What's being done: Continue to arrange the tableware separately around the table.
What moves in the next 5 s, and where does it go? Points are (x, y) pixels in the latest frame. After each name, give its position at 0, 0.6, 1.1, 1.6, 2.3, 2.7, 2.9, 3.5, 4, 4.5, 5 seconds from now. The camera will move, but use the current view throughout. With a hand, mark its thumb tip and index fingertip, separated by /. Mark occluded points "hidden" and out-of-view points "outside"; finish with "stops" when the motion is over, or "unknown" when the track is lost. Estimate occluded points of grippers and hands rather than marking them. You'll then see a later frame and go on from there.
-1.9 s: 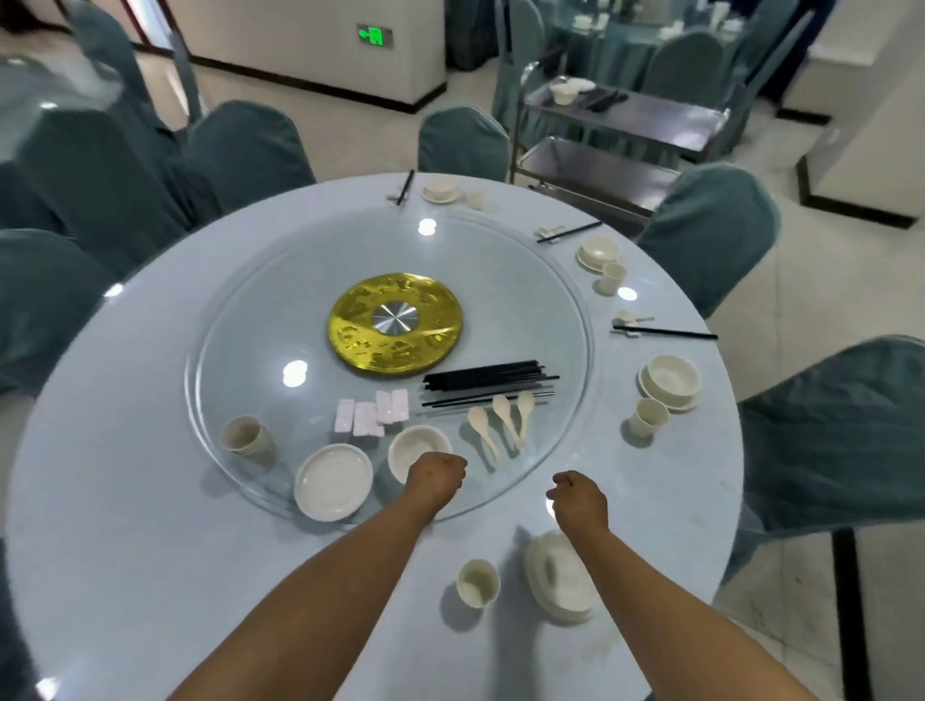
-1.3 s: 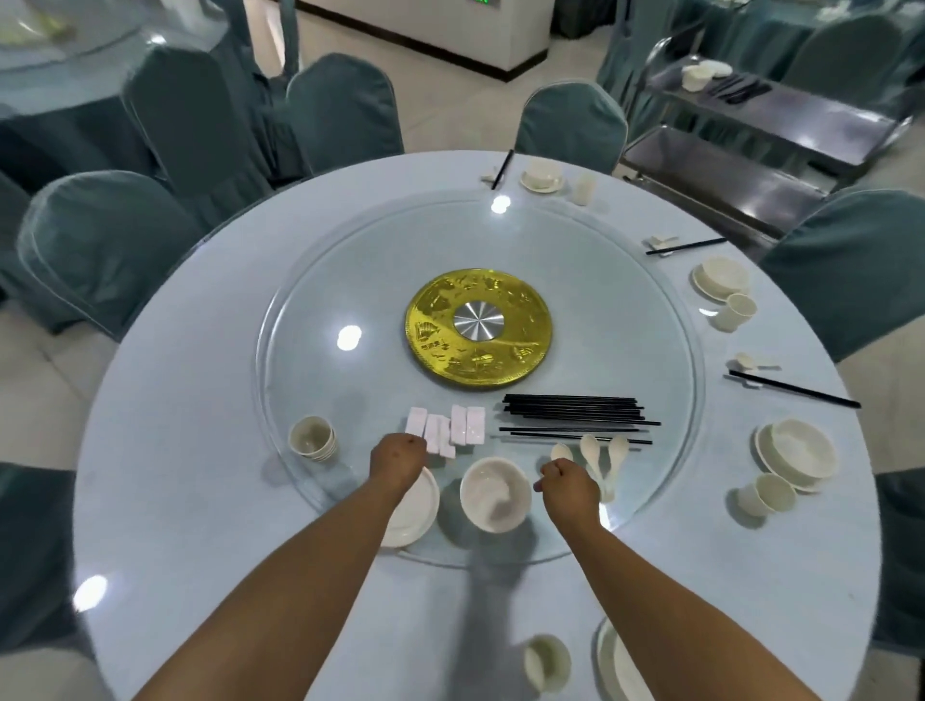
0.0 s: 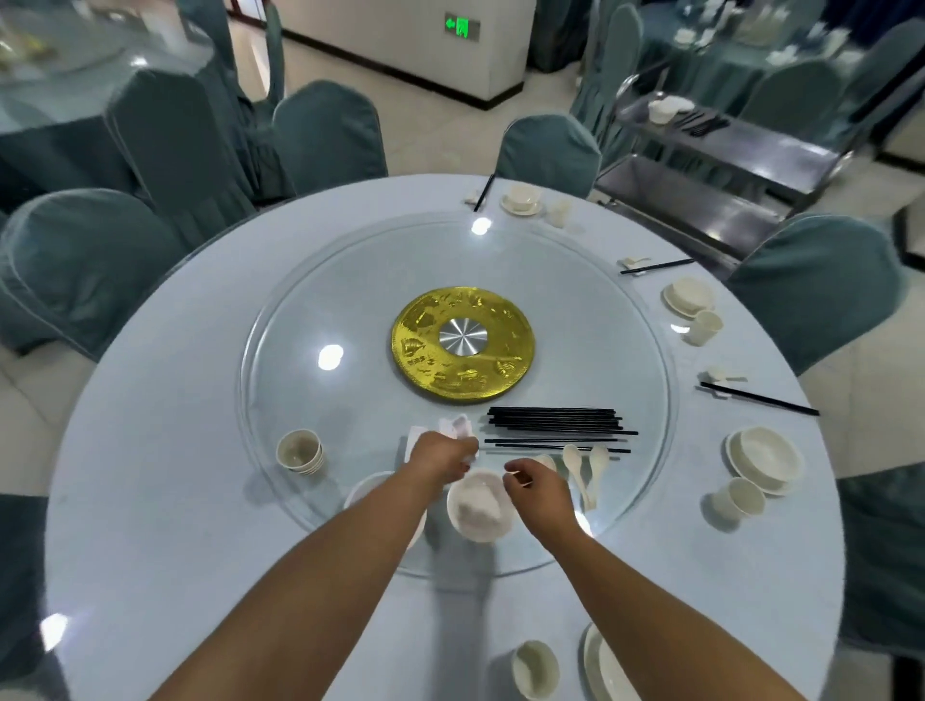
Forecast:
white chopstick rest: (462, 428) (599, 530) (709, 616) (707, 596) (676, 574) stops
white soup spoon: (575, 468) (575, 468) (575, 468) (575, 468) (575, 468) (575, 468) (575, 468) (575, 468) (521, 492) (511, 498) (521, 494)
left hand: (475, 451)/(470, 456) (620, 541)/(612, 541) (615, 565)/(608, 567) (615, 540)/(622, 555) (577, 536)/(569, 525) (559, 550)/(553, 537) (534, 528)/(533, 540) (529, 506)/(520, 517) (506, 511)/(509, 517) (495, 514)/(497, 521) (521, 523)/(513, 525)
right hand: (508, 478)/(504, 468) (611, 533)/(614, 548) (745, 637)/(734, 633) (741, 604)/(729, 595) (706, 572)/(699, 567) (657, 549)/(648, 556) (636, 546)/(635, 562) (614, 559)/(621, 572) (614, 556)/(615, 575) (622, 575)/(624, 594) (617, 571)/(618, 591)

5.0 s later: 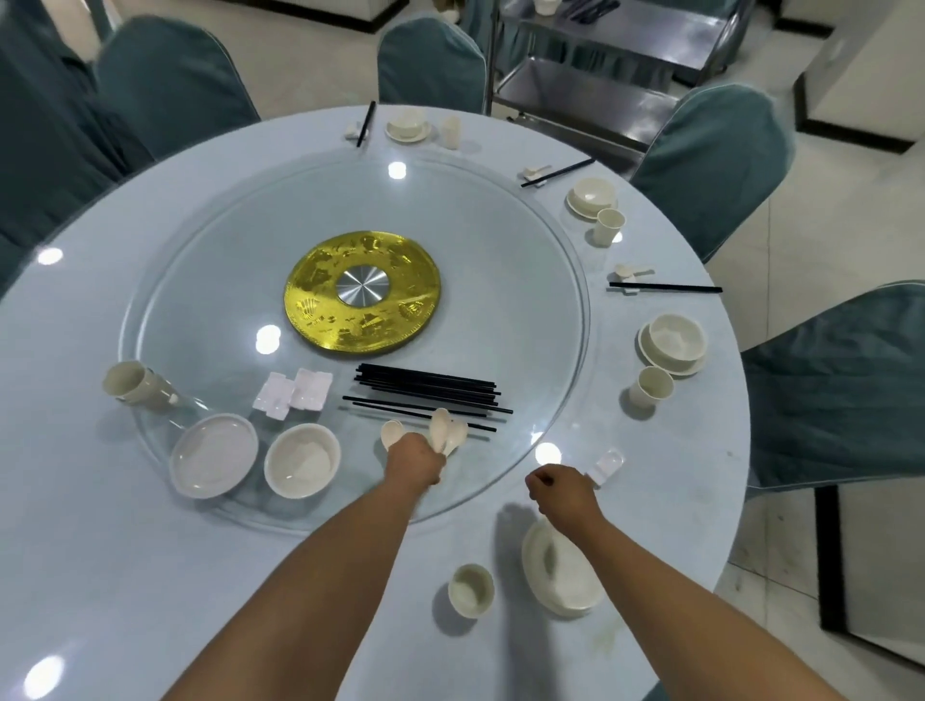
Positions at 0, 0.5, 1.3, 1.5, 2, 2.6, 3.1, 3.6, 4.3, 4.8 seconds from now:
white soup spoon: (439, 432) (533, 429) (619, 468) stops
pair of black chopsticks: (419, 412) (419, 412) (419, 412) (419, 412) (419, 412) (419, 412) (348, 425) (354, 431) (428, 420) (591, 411)
left hand: (441, 460)/(435, 464) (560, 452)/(549, 459) (519, 448)/(527, 455) (518, 453)/(519, 447) (505, 469)/(498, 454) (387, 507)/(386, 514) (347, 513)/(343, 526) (334, 516)/(330, 529) (386, 435)/(409, 400) (480, 440)/(479, 443)
right hand: (536, 482)/(539, 500) (569, 468)/(563, 482) (658, 497)/(644, 503) (658, 496)/(647, 494) (660, 497)/(649, 509) (449, 469)/(446, 474) (399, 464)/(402, 461) (397, 480)/(398, 482) (487, 484)/(492, 489) (604, 506)/(611, 512)

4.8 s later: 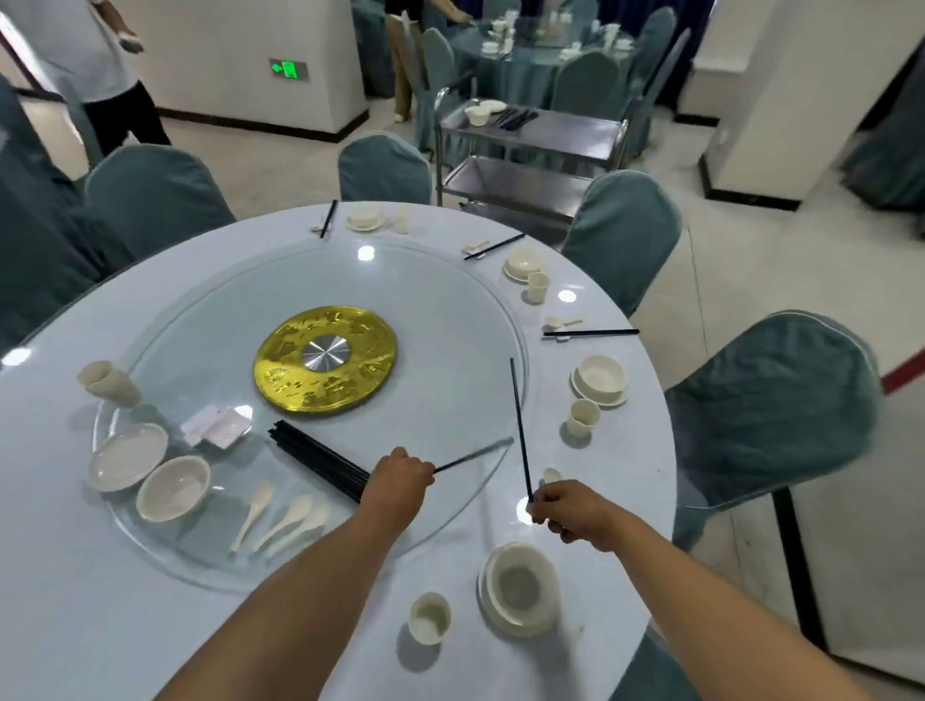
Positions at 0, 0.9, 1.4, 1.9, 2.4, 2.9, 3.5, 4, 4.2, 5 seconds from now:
pair of black chopsticks: (520, 437) (508, 459) (537, 472) (551, 526) (553, 523) (553, 522) (557, 513) (572, 526) stops
left hand: (426, 471)/(426, 475) (524, 463)/(522, 465) (562, 484)/(563, 488) (458, 487)/(460, 478) (455, 490)/(460, 471) (459, 490)/(463, 469) (469, 497)/(469, 489) (376, 605)/(384, 608) outside outside
right hand: (532, 514)/(538, 519) (562, 524)/(552, 533) (592, 524)/(597, 538) (610, 558)/(608, 567) (624, 562)/(611, 551) (615, 564)/(604, 552) (611, 542)/(600, 535) (575, 602)/(563, 596) (538, 697)/outside outside

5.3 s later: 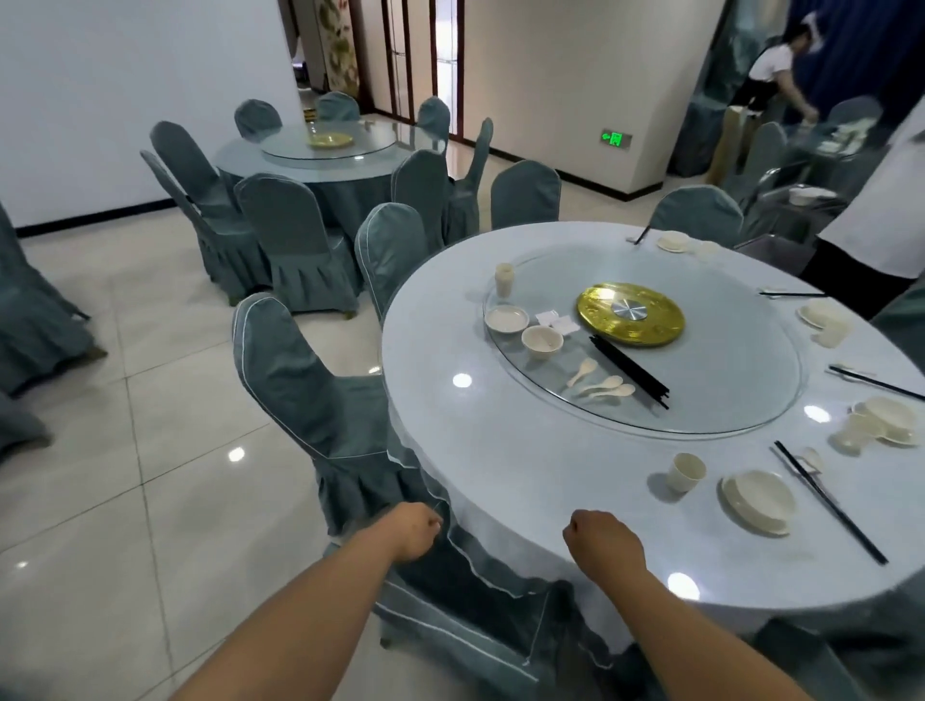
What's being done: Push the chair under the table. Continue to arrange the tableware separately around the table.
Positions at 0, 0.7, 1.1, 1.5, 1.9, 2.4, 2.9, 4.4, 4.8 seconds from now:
small white plate: (506, 318) (506, 318) (506, 318) (506, 318) (506, 318) (506, 318) (508, 320) (515, 335) (538, 415)
left hand: (433, 523)/(431, 542) (322, 433)/(323, 445) (310, 379)/(315, 390) (350, 332)/(353, 342) (410, 307)/(417, 318) (470, 281)/(468, 292) (493, 297)/(489, 301) (501, 315)/(502, 313) (526, 369)/(523, 371)
right hand: (583, 531)/(580, 544) (432, 471)/(437, 482) (409, 411)/(406, 420) (422, 378)/(416, 383) (454, 358)/(452, 362) (520, 326)/(517, 331) (546, 334)/(543, 339) (528, 338)/(523, 346) (538, 430)/(527, 426)

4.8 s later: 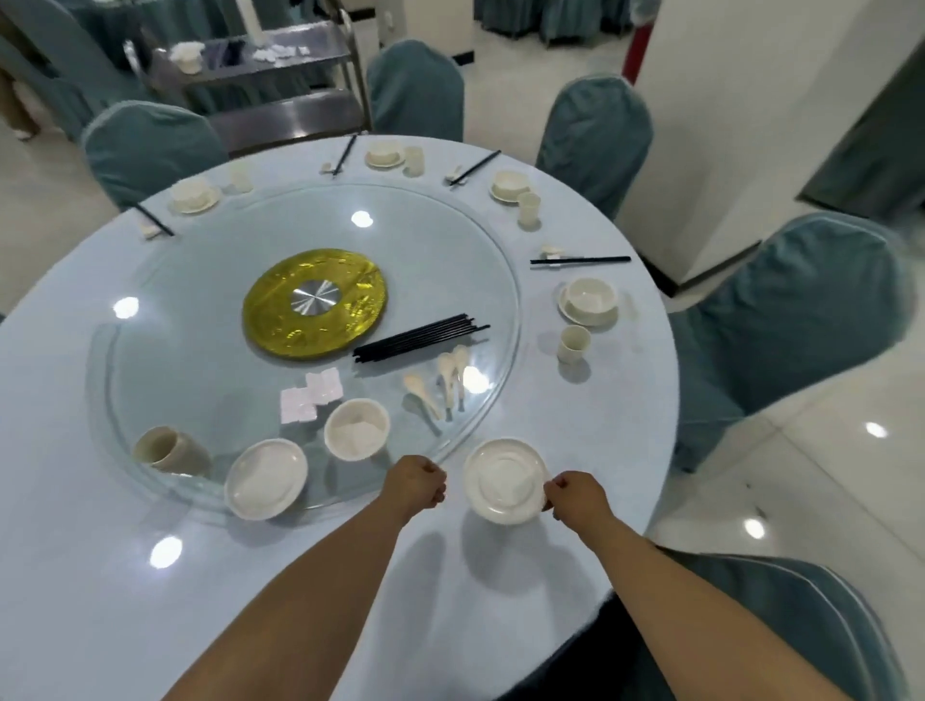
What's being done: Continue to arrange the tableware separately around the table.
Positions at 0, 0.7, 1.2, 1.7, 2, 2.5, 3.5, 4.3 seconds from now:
small white plate: (506, 480) (541, 475) (529, 471) stops
small white bowl: (356, 429) (356, 429) (356, 429) (354, 430) (352, 428) (357, 414) (544, 464) (536, 468)
left hand: (440, 477)/(441, 483) (438, 483)/(442, 492) (323, 443)/(335, 446) (313, 443)/(325, 443) (314, 442)/(315, 446) (321, 420)/(322, 419) (464, 453)/(470, 458) (429, 430)/(436, 436)
right hand: (553, 490)/(550, 505) (570, 502)/(566, 511) (453, 419)/(448, 430) (389, 424)/(382, 429) (385, 421)/(378, 424) (396, 402)/(390, 410) (582, 482)/(573, 483) (556, 444)/(554, 460)

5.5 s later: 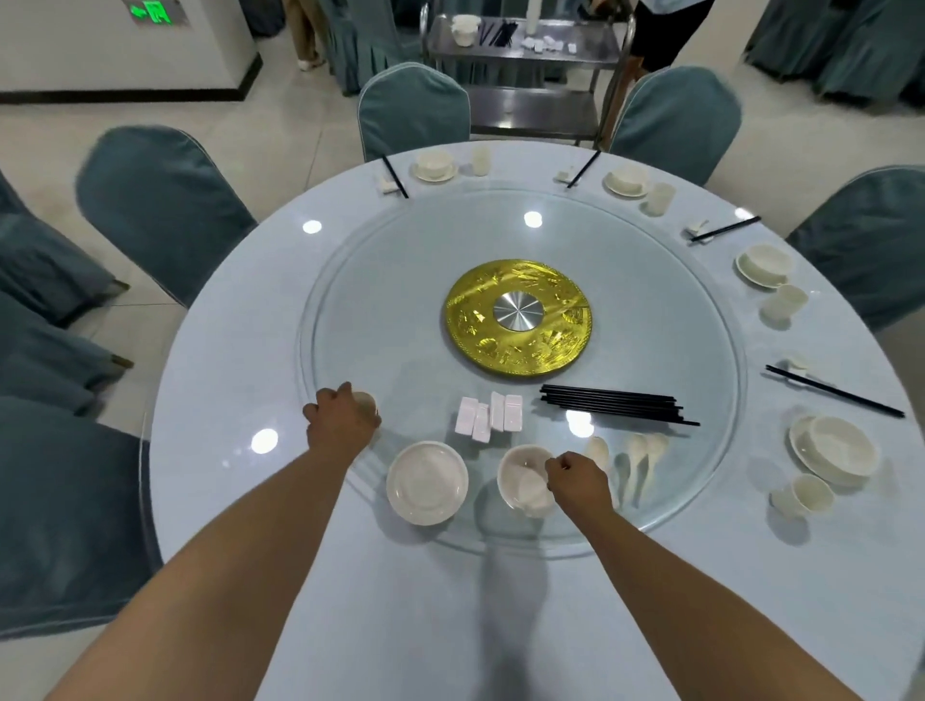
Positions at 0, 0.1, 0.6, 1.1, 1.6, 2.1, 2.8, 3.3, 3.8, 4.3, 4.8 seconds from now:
cream teacup: (360, 408) (362, 408) (361, 403) (404, 399) (565, 503) (630, 592) (624, 623) stops
left hand: (377, 415)/(348, 391) (381, 423)/(346, 401) (367, 413)/(344, 397) (430, 418)/(392, 387) (588, 536)/(553, 476) (653, 630)/(621, 564) (626, 571)/(600, 556) (599, 578)/(574, 561) (529, 485)/(521, 497) (466, 409)/(461, 416) (468, 405)/(466, 408)
right hand: (554, 464)/(551, 483) (554, 467)/(550, 484) (557, 462)/(550, 474) (592, 483)/(576, 490) (711, 596)/(698, 608) (776, 685)/(755, 691) (766, 650)/(750, 665) (702, 585)/(693, 596) (634, 524)/(626, 541) (584, 463)/(572, 477) (581, 449)/(564, 452)

